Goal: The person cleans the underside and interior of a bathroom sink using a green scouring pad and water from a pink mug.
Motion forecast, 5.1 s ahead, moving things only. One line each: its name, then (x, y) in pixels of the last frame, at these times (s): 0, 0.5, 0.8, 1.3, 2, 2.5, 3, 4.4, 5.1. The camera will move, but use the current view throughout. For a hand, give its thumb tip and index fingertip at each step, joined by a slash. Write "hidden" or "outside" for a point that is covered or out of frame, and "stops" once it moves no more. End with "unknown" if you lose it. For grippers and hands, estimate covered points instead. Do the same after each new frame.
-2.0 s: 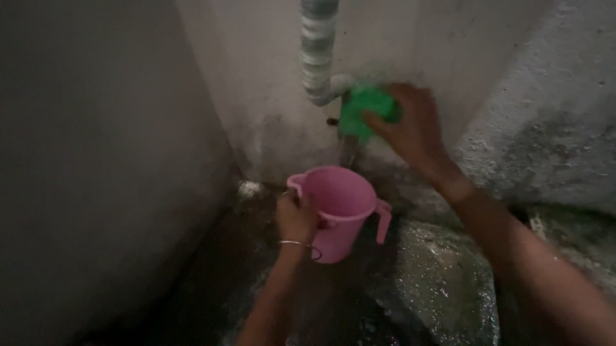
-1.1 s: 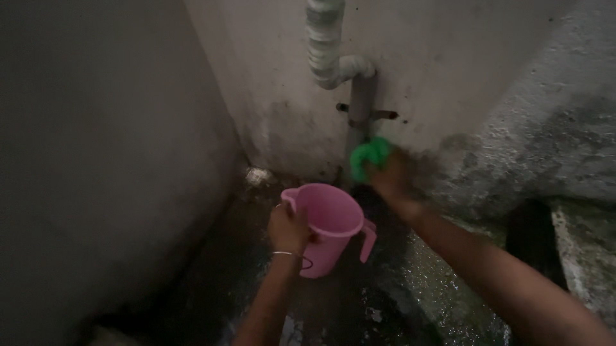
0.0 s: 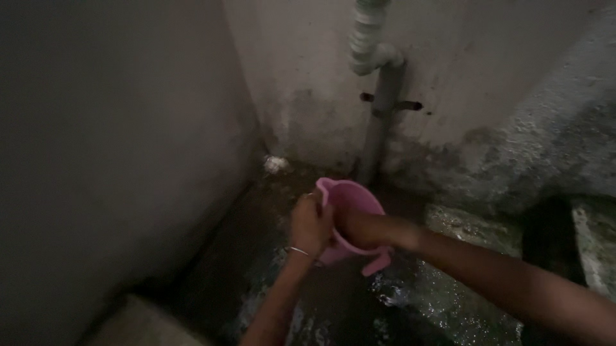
pink plastic mug: (350, 219) (339, 224) (332, 229) (320, 232) (323, 255) (346, 246) (352, 153) (378, 170) (365, 175)
green scouring pad: (370, 162) (346, 154) (368, 91) (347, 142) (314, 221) (334, 225) hidden hidden hidden
left hand: (327, 204)/(324, 203) (309, 197)/(313, 205) (303, 206)/(307, 212) (293, 211)/(297, 216) (294, 212)/(298, 220) (304, 183)/(307, 192) (251, 22)/(286, 41) (314, 38)/(331, 71) (299, 87)/(309, 96)
right hand: (325, 234)/(313, 214) (354, 156)/(339, 137) (368, 122)/(355, 104) (357, 159)/(357, 153) (315, 222)/(311, 202) (314, 235)/(303, 214) unknown

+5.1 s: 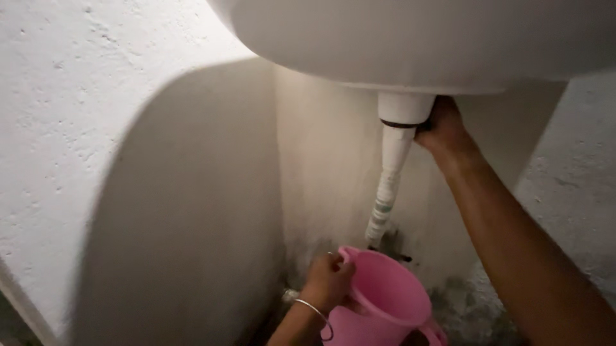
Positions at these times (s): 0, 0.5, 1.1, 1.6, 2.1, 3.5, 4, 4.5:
pink plastic mug: (383, 303) (380, 307) (375, 335) (351, 312) (367, 310) hidden hidden (362, 267)
green scouring pad: (429, 120) (428, 130) (400, 173) (372, 216) (424, 84) (397, 75) hidden hidden
left hand: (352, 259)/(350, 262) (351, 262)/(354, 261) (350, 288)/(346, 295) (324, 276)/(326, 293) (336, 285)/(331, 281) unknown
right hand: (430, 83)/(412, 77) (432, 109)/(413, 110) (379, 343)/(365, 325) (375, 213)/(363, 201) (414, 134)/(418, 118) (428, 102)/(420, 99) (335, 292)/(336, 272) (350, 328)/(348, 310)

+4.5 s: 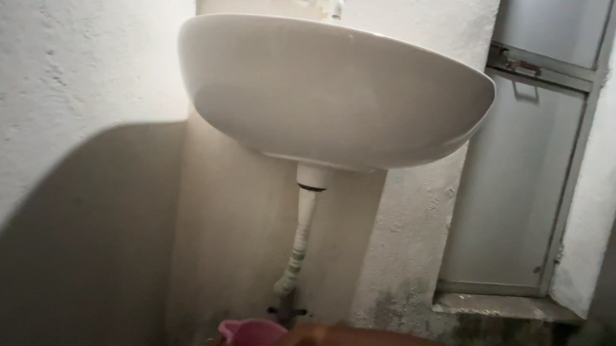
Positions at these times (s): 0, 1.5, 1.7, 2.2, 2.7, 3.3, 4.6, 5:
pink plastic mug: (254, 334) outside outside outside outside (228, 295) outside (280, 74)
green scouring pad: hidden (215, 138) (220, 138) (237, 272) (248, 249) (220, 182) outside (352, 3)
left hand: (232, 322)/(226, 328) (221, 339)/(215, 340) outside outside/(201, 345) (197, 324)/(200, 328) (172, 256)/(181, 268) outside (248, 39)/(227, 60)
right hand: outside (245, 164)/(243, 154) (245, 164)/(239, 157) (234, 274)/(230, 264) (249, 260)/(226, 247) (216, 202)/(208, 180) outside (341, 24)/(338, 37)

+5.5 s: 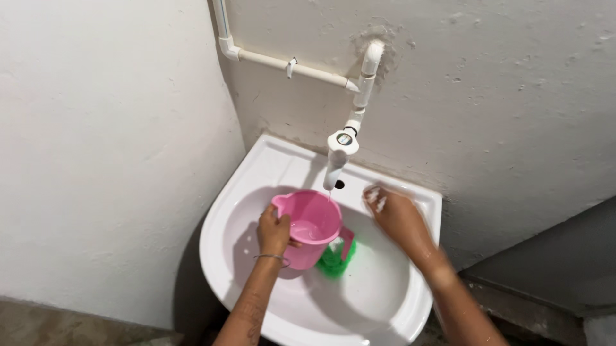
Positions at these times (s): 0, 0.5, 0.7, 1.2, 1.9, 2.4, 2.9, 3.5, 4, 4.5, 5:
pink plastic mug: (308, 228) (325, 216) (326, 216) (326, 220) (328, 222) (324, 220) (323, 219) stops
white tap knob: (344, 141) (332, 137) (332, 141) stops
left hand: (286, 217)/(278, 204) (303, 195)/(299, 184) (301, 197)/(302, 185) (302, 199)/(304, 191) (302, 201)/(302, 191) (303, 198)/(298, 187) (298, 198)/(299, 190) (297, 196)/(297, 187) stops
right hand: (366, 196)/(365, 192) (334, 135)/(344, 142) (336, 141)/(344, 146) (330, 143)/(337, 148) (331, 149)/(338, 152) (316, 139)/(334, 150) (325, 135)/(336, 149) (324, 134)/(336, 145) (320, 134)/(334, 146) stops

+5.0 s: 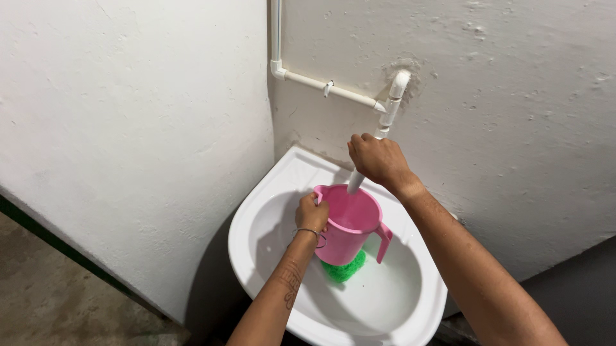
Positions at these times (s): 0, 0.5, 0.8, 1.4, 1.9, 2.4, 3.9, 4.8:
left hand: (324, 203)/(323, 195) (323, 207)/(322, 198) (324, 207)/(323, 200) (321, 208)/(315, 199) (318, 210)/(313, 201) (318, 209)/(315, 201) (324, 214)/(314, 196) (316, 218)/(320, 219)
right hand: (351, 143)/(363, 156) (351, 145)/(362, 156) (349, 144)/(361, 156) (346, 145)/(358, 156) (343, 146)/(355, 157) (343, 145)/(355, 156) (373, 215)/(373, 209) (354, 157)/(362, 151)

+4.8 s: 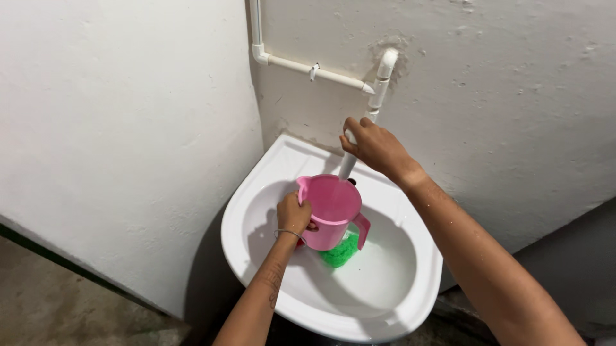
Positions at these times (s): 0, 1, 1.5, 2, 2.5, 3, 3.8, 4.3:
pink plastic mug: (330, 211) (330, 217) (332, 221) (328, 222) (319, 221) (323, 231) (359, 234) (332, 231)
white tap knob: (355, 136) (352, 139) (353, 137) (353, 133) (348, 135) (360, 121) stops
left hand: (306, 201)/(310, 202) (306, 206)/(312, 206) (308, 208)/(310, 201) (304, 209)/(310, 203) (298, 207)/(304, 203) (301, 213)/(307, 202) (340, 220)/(341, 210) (313, 219)/(310, 205)
right hand: (341, 138)/(349, 132) (341, 131)/(354, 138) (352, 137)/(352, 144) (342, 136)/(355, 130) (355, 138)/(359, 140) (389, 165)/(390, 174) (376, 181)/(374, 188) (385, 222)/(379, 212)

